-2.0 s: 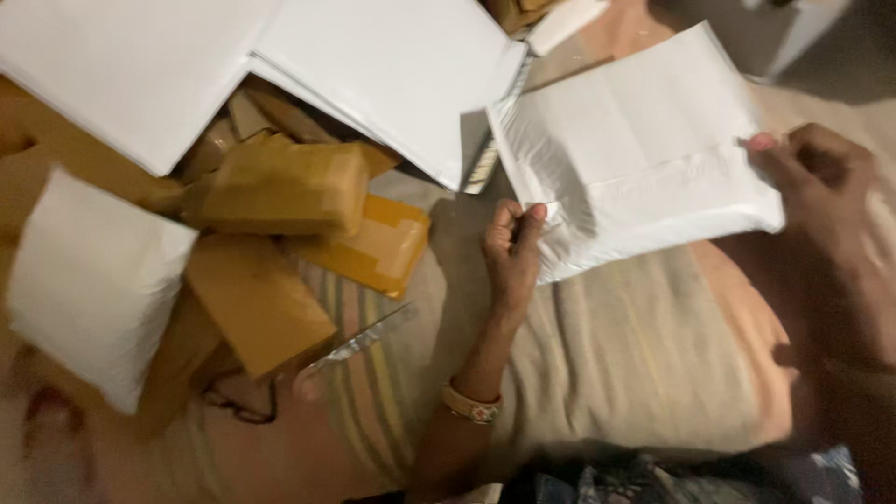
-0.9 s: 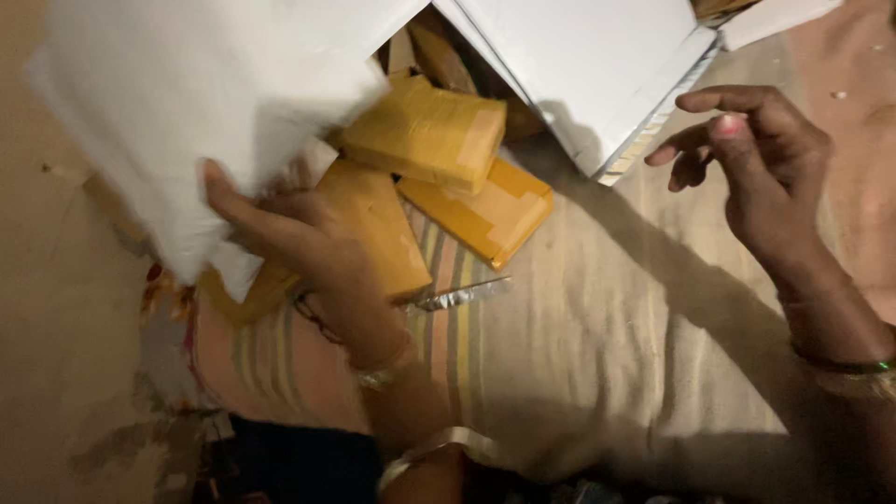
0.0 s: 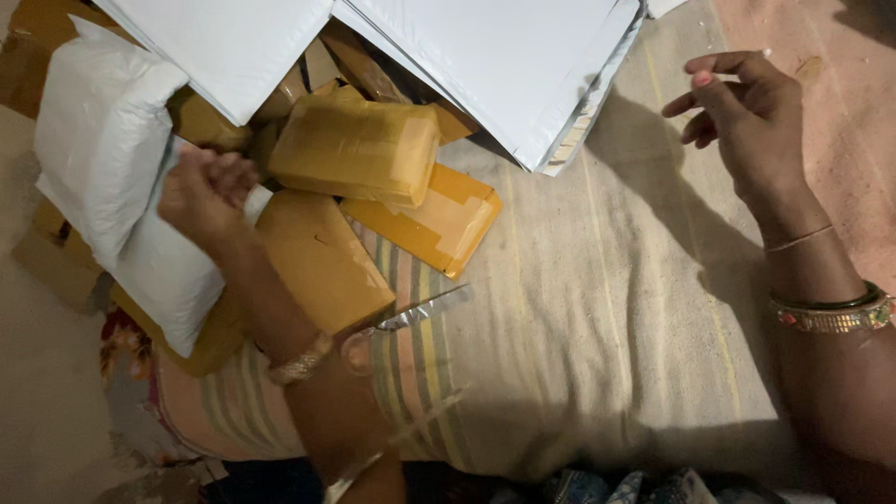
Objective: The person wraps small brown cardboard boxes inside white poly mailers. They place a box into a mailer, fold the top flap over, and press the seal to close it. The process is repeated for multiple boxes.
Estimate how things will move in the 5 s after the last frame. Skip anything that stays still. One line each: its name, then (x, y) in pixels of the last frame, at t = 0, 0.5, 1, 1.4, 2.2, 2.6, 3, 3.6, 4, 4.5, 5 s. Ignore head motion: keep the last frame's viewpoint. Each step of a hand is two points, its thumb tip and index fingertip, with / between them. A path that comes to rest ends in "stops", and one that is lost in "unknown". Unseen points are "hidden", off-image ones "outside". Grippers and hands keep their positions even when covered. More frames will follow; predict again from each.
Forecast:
white padded poly mailer: (504, 56) (504, 56) (504, 56) (500, 48) (646, 75) (715, 54) stops
taped yellow-brown cardboard box: (353, 148) (353, 148) (353, 148) (353, 148) (353, 148) (353, 148) (351, 145) (323, 146) (586, 115) (661, 143) (653, 149)
left hand: (183, 147)/(208, 159) (459, 108)/(417, 97) (499, 117)/(452, 94) (511, 105)/(493, 98) (585, 121)/(583, 125) (561, 135)/(534, 130) (395, 148)/(371, 146) (329, 186)/(337, 162) (559, 145)/(529, 124) (654, 158)/(639, 129) (645, 162)/(632, 138)
right hand: (702, 73)/(691, 69) (655, 112)/(655, 106) (652, 124)/(653, 114) (653, 126)/(652, 115) (845, 71)/outside outside (793, 76)/(800, 65) (794, 62)/(799, 57) (799, 97)/(724, 71) (677, 162)/(681, 102) (670, 161)/(671, 109)

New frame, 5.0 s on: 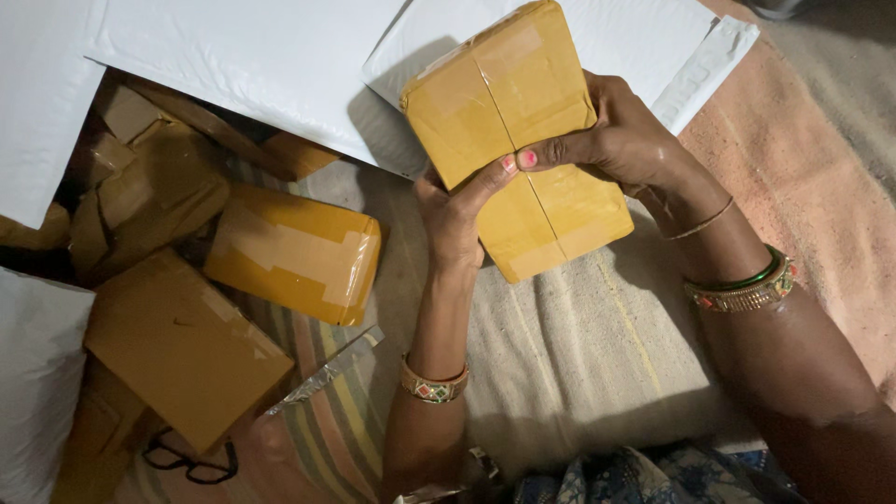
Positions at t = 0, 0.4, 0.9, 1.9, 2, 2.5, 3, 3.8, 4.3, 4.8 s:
white padded poly mailer: (602, 49) (602, 49) (602, 49) (602, 49) (602, 49) (602, 49) (602, 49) (583, 39) (609, 120) (623, 124)
taped yellow-brown cardboard box: (515, 143) (531, 111) (494, 122) (524, 131) (523, 129) (557, 140) (884, 145) (879, 175) outside outside
left hand: (506, 163)/(489, 137) (508, 152)/(461, 110) (385, 194)/(406, 139) (480, 172)/(456, 138) (480, 168)/(459, 139) (488, 164)/(473, 135) (580, 174)/(567, 148) (648, 165)/(631, 131) (688, 263)/(653, 246) (700, 226)/(690, 175)
right hand: (530, 159)/(520, 99) (534, 154)/(567, 49) (488, 258)/(479, 173) (562, 139)/(585, 40) (557, 138)/(584, 42) (640, 105)/(635, 44) (893, 242)/outside outside outside outside

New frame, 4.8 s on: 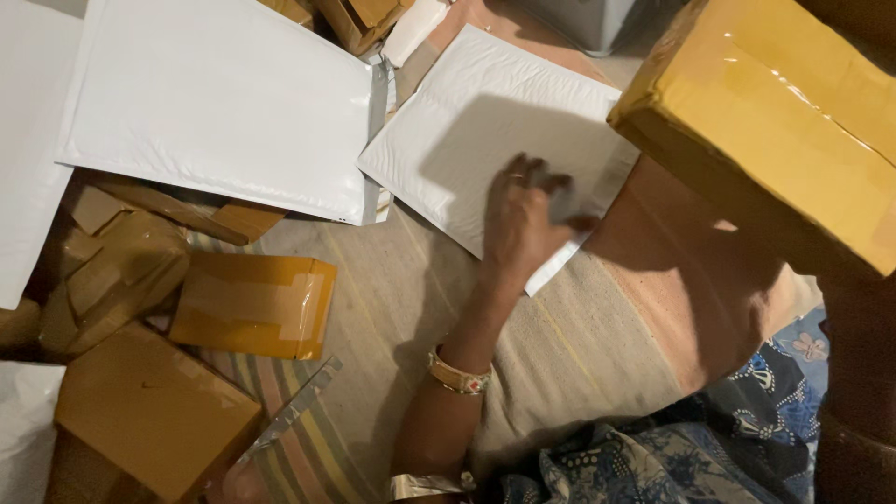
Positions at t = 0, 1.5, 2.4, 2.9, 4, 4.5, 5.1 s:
white padded poly mailer: (497, 147) (505, 144) (507, 143) (502, 143) (540, 162) (525, 164) (519, 160)
taped yellow-brown cardboard box: (777, 126) (737, 222) (688, 242) (690, 250) hidden hidden hidden
silver adhesive liner strip: hidden (563, 280) hidden hidden (639, 292) (643, 272) (639, 266)
left hand: (581, 215)/(562, 177) (541, 203)/(542, 199) (545, 188)/(533, 191) (539, 187)/(530, 189) (616, 219)/(620, 208) (617, 206)/(610, 188) (607, 204)/(607, 187)
right hand: (831, 182)/(821, 184) (810, 246)/(837, 204) (794, 316)/(849, 242) (760, 274)/(796, 244) (625, 168)/(639, 133) (645, 206)/(636, 157) (628, 162)/(617, 155)

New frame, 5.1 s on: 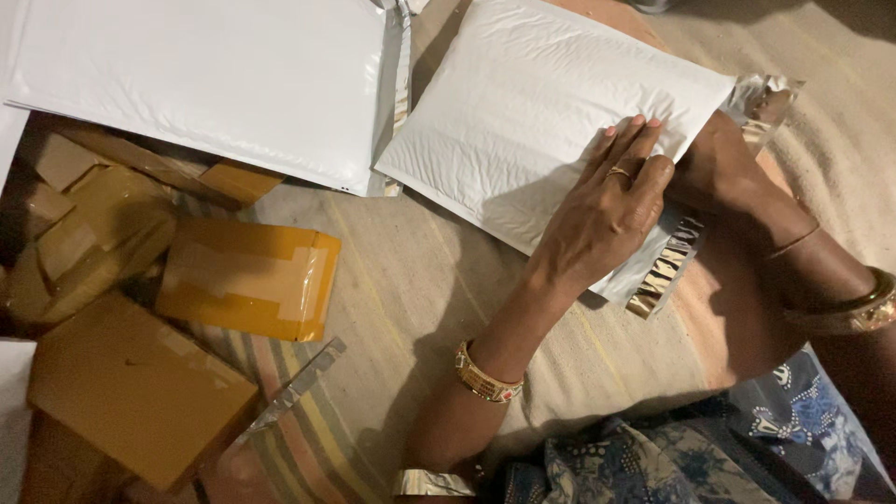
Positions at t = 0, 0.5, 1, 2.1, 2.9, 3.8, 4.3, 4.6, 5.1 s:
white padded poly mailer: (553, 126) (548, 119) (525, 88) (531, 109) (520, 106) (520, 94) (508, 101) (506, 97) (516, 93)
silver adhesive liner strip: (675, 252) (643, 250) (587, 227) (578, 244) (578, 244) hidden hidden hidden hidden
left hand: (658, 183)/(662, 163) (636, 164)/(645, 122) (574, 146)/(590, 116) (463, 200)/(500, 177) (479, 225)/(508, 217) (443, 183)/(449, 193) (453, 176)/(444, 193) (458, 173)/(449, 181) (443, 178)/(445, 196)
right hand: (669, 135)/(657, 127) (611, 150)/(624, 128) (573, 152)/(593, 141) (668, 166)/(593, 133) (656, 225)/(606, 186) (638, 120)/(619, 127) (612, 112)/(628, 116) (613, 108)/(624, 110) (655, 92)/(637, 104)

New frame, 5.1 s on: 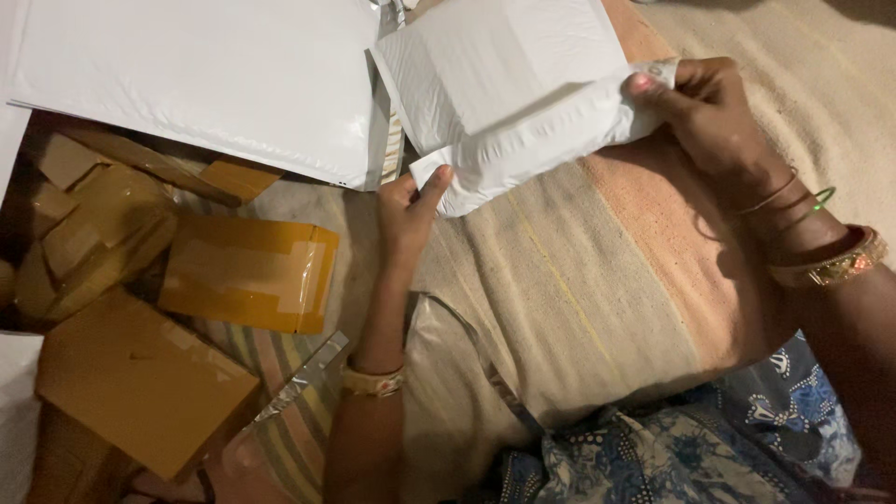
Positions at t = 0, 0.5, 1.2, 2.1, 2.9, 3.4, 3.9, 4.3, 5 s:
white padded poly mailer: (511, 87) (522, 107) (515, 110) (520, 99) (518, 108) (523, 115) (539, 112) (535, 107) (529, 103)
silver adhesive liner strip: hidden (633, 211) (563, 224) (515, 237) (493, 274) (386, 341) (243, 431) stops
left hand: (441, 172)/(443, 190) (447, 221)/(430, 212) (441, 226)/(414, 190) (651, 189)/(665, 163) (456, 324)/(451, 321) (228, 457)/(219, 454) (385, 269)/(384, 247) (452, 200)/(487, 182) (490, 222)/(519, 204)
right hand: (646, 83)/(629, 95) (646, 110)/(665, 88) (653, 138)/(646, 132) (658, 146)/(654, 129) (652, 155)/(658, 139) (659, 154)/(666, 145) (729, 96)/(717, 89) (687, 151)/(640, 103) (675, 166)/(609, 145)

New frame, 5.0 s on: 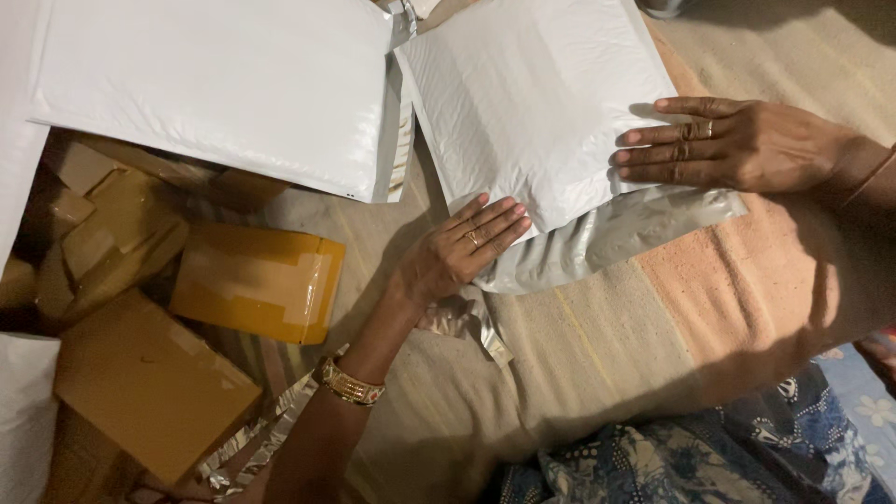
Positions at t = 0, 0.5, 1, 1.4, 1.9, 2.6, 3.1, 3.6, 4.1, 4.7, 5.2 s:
left hand: (496, 237)/(525, 221) (463, 230)/(467, 208) (456, 204)/(460, 204) (457, 202)/(461, 228) (462, 200)/(457, 233) (463, 203)/(462, 223) (462, 199)/(457, 225) (464, 201)/(462, 212) (455, 200)/(452, 224) (457, 211)/(450, 203) (441, 173)/(442, 219)
right hand: (685, 191)/(618, 169) (669, 158)/(643, 141) (658, 111)/(651, 114) (657, 105)/(651, 106) (648, 108)/(650, 113) (646, 98)/(644, 103) (638, 97)/(653, 92) (590, 99)/(583, 91) (505, 172)/(478, 111) (492, 177)/(486, 106) (493, 178)/(487, 125)

